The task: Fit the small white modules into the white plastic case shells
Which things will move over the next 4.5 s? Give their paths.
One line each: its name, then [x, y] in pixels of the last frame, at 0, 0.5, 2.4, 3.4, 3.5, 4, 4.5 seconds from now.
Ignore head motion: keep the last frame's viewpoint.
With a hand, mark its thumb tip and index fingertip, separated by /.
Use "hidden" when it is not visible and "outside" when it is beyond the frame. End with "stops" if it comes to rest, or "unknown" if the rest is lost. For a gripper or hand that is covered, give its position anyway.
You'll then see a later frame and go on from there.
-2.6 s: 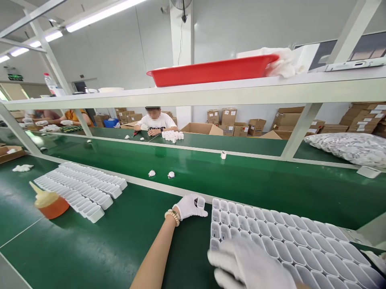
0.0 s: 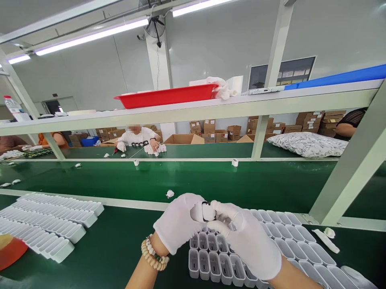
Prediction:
white plastic case shell: [198, 212] [200, 210] [260, 194] stops
white plastic case shell: hidden hidden [192, 210] [197, 215] [197, 216] [199, 220] [201, 216]
small white module: [170, 193] [170, 193] [206, 193] [215, 217] [215, 217] [214, 219] [214, 216]
left hand: [203, 220]/[205, 207] [206, 218]/[209, 206] [192, 212]/[191, 212] [193, 220]/[207, 208] [192, 220]/[208, 210] [197, 225]/[208, 211] [198, 223]/[209, 210]
right hand: [210, 221]/[206, 213] [209, 220]/[204, 217] [203, 188]/[204, 188] [218, 227]/[209, 215] [218, 227]/[209, 216] [215, 231]/[210, 208] [214, 228]/[209, 223]

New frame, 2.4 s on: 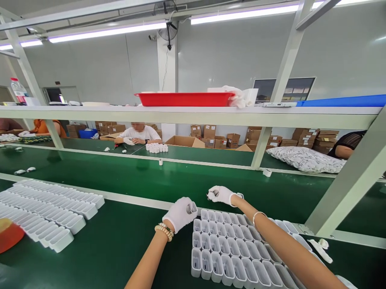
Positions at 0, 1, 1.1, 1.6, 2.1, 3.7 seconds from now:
white plastic case shell: [194, 210] [206, 215] [206, 215] [207, 219] [209, 216] [220, 223]
small white module: [211, 195] [217, 221] [217, 221] [214, 221] [212, 217] hidden
left hand: [194, 213]/[192, 213] [201, 219]/[216, 208] [200, 219]/[217, 210] [204, 224]/[217, 211] [205, 222]/[218, 211] [219, 242]/[219, 204]
right hand: [205, 190]/[206, 190] [225, 228]/[215, 216] [225, 227]/[215, 216] [220, 232]/[216, 209] [222, 228]/[215, 223] [225, 212]/[218, 224]

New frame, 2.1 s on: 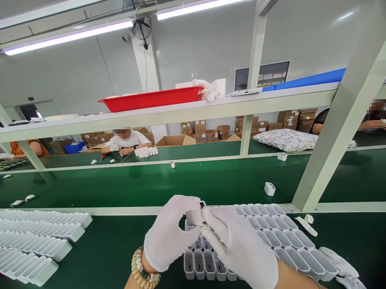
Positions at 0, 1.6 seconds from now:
white plastic case shell: [194, 217] [206, 221]
left hand: [191, 223]/[201, 210] [208, 240]/[205, 202]
right hand: [207, 227]/[202, 223] [208, 210]/[204, 223]

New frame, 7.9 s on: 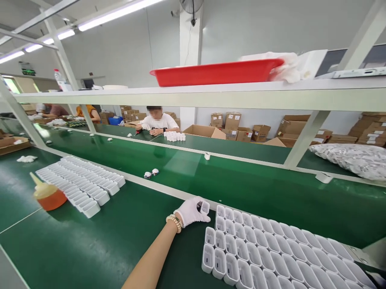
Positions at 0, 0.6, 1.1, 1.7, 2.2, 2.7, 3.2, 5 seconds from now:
white plastic case shell: [204, 208] [199, 207] [193, 207] [251, 214] [270, 214] [269, 220] [293, 225] [257, 201]
small white module: [155, 171] [155, 171] [165, 174] [271, 219] [308, 226] [299, 230] hidden hidden
left hand: [210, 222]/[207, 210] [217, 225]/[212, 213] [217, 222]/[211, 208] [221, 212]/[226, 197] [213, 213]/[226, 200] [215, 217]/[228, 204] [217, 216]/[230, 202] [199, 260]/[201, 233]

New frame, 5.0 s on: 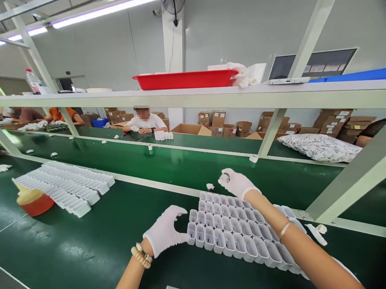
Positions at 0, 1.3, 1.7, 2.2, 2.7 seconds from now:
white plastic case shell: [224, 180] [246, 185] stops
white plastic case shell: [191, 233] [187, 224] [191, 232] [191, 235] [191, 237]
small white module: [210, 186] hidden [207, 231] [207, 239] [200, 237]
left hand: [186, 238]/[187, 217] [186, 232]/[189, 216] [193, 237]/[195, 223] [193, 240]/[197, 225] [194, 243]/[193, 232]

